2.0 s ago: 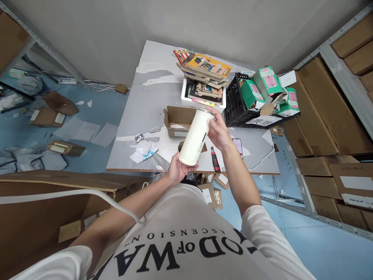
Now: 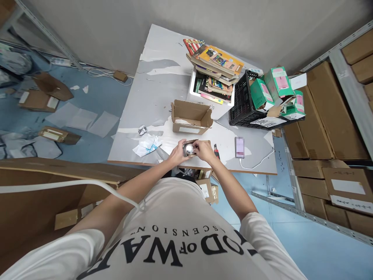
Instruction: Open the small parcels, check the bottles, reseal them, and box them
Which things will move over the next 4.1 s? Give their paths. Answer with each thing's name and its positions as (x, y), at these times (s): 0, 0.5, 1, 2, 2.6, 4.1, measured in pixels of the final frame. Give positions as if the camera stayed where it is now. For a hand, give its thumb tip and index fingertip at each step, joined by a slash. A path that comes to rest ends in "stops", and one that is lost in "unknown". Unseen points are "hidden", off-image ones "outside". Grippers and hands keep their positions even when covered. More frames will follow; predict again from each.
pale green product box: (190, 151) (191, 151) (192, 150) (202, 156) (201, 154) (197, 150)
left hand: (192, 158)/(187, 140) (193, 159)/(189, 144) (189, 158)/(189, 143) (199, 156)/(198, 148) (200, 159)/(197, 148) (187, 161)/(185, 148)
right hand: (197, 150)/(193, 147) (196, 150)/(194, 148) (197, 153)/(195, 151) (214, 159)/(208, 154) (206, 157)/(205, 142) (197, 157)/(193, 150)

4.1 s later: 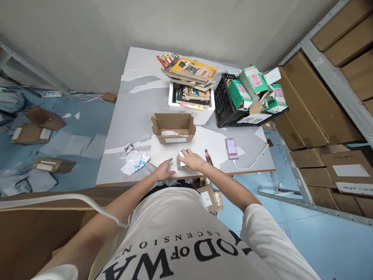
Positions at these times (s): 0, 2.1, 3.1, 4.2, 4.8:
pale green product box: (182, 160) (272, 77) stops
small taped cardboard parcel: (173, 128) (174, 127) (181, 154) (177, 148) (173, 154)
left hand: (176, 173)/(173, 160) (162, 149)/(156, 139) (160, 178)/(161, 165) (167, 147)/(159, 143) (162, 154)/(154, 151)
right hand: (184, 168)/(179, 161) (197, 134)/(199, 130) (195, 177)/(196, 169) (194, 144)/(195, 144) (189, 147)/(188, 149)

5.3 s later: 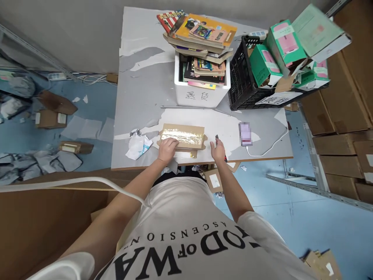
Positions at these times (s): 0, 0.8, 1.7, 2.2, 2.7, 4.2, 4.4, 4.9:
red and black utility knife: (220, 148) (178, 135) (187, 135) (212, 140) (234, 146) hidden hidden hidden
crumpled white and blue wrapper: (139, 147) (139, 147) (139, 147) (139, 147) (139, 147) (141, 144) (143, 143) (130, 136)
small black and white crumpled scrap: (135, 133) (135, 133) (135, 133) (135, 133) (135, 133) (134, 132) (137, 132) (123, 128)
left hand: (175, 145)/(180, 144) (178, 151)/(180, 144) (178, 149)/(182, 144) (178, 147)/(181, 143) (177, 154)/(178, 143) (146, 152)/(137, 129) (146, 150)/(144, 135) (131, 135)/(129, 134)
right hand: (210, 142)/(214, 139) (182, 139)/(170, 134) (195, 138)/(183, 136) (216, 142)/(204, 138) (233, 152)/(236, 141) (195, 147)/(195, 125) stops

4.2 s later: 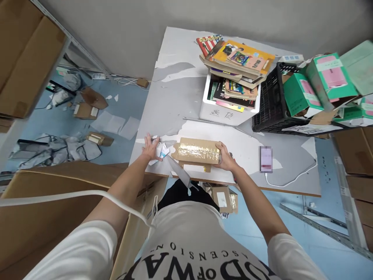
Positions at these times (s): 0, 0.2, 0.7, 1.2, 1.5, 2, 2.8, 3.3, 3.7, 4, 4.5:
small taped cardboard parcel: (198, 152) (199, 152) (199, 153) (198, 152) (198, 155) (228, 182) (250, 233) (236, 226) (236, 226) hidden hidden
crumpled white and blue wrapper: (160, 152) (161, 150) (151, 143) (172, 153) (176, 152) (197, 163) (228, 216) (241, 202) hidden hidden hidden
small black and white crumpled scrap: (156, 139) (158, 139) (147, 134) hidden hidden hidden hidden hidden hidden hidden hidden
left hand: (163, 161)/(159, 137) (163, 158)/(163, 143) (153, 142)/(151, 141) (175, 150)/(174, 147) (179, 149)/(180, 149) (201, 173)/(205, 161) (241, 207)/(235, 214) unknown
right hand: (213, 166)/(216, 144) (213, 166)/(216, 145) (212, 166)/(216, 146) (211, 166)/(217, 146) (211, 172)/(222, 152) (250, 211)/(262, 193) (271, 248)/(267, 246) (262, 242)/(262, 239) (264, 228)/(263, 223) (264, 211)/(263, 205) (232, 173)/(231, 168)

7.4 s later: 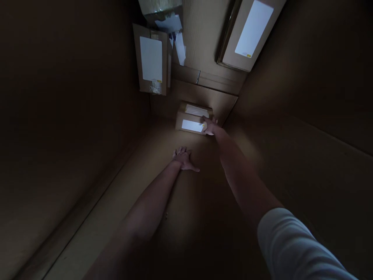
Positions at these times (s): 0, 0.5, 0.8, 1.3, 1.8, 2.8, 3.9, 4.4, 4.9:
small cardboard parcel with white labels: hidden (195, 116) (198, 121) (208, 135) hidden hidden outside outside outside

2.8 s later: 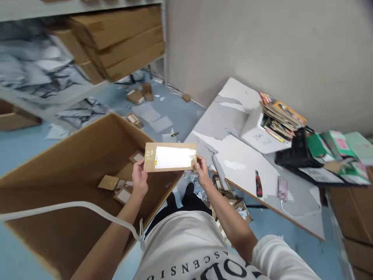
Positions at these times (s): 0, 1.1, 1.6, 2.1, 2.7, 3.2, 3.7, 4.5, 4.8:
small cardboard parcel with white labels: (171, 157) (250, 162) (246, 162) (247, 162) (243, 164) (241, 165) (248, 166) (245, 165) (244, 165)
left hand: (145, 171)/(146, 160) (241, 160)/(235, 155) (233, 164)/(232, 155) (236, 157)/(233, 156) (235, 155)/(229, 159) (227, 168)/(226, 163) (237, 158)/(231, 161) (234, 155)/(230, 158) (233, 166)/(230, 164)
right hand: (197, 165)/(196, 157) (264, 174)/(260, 172) (257, 179)/(257, 172) (259, 175)/(258, 172) (256, 171)/(252, 172) (249, 185)/(251, 177) (263, 175)/(260, 177) (263, 177)/(257, 175) (253, 182)/(253, 177)

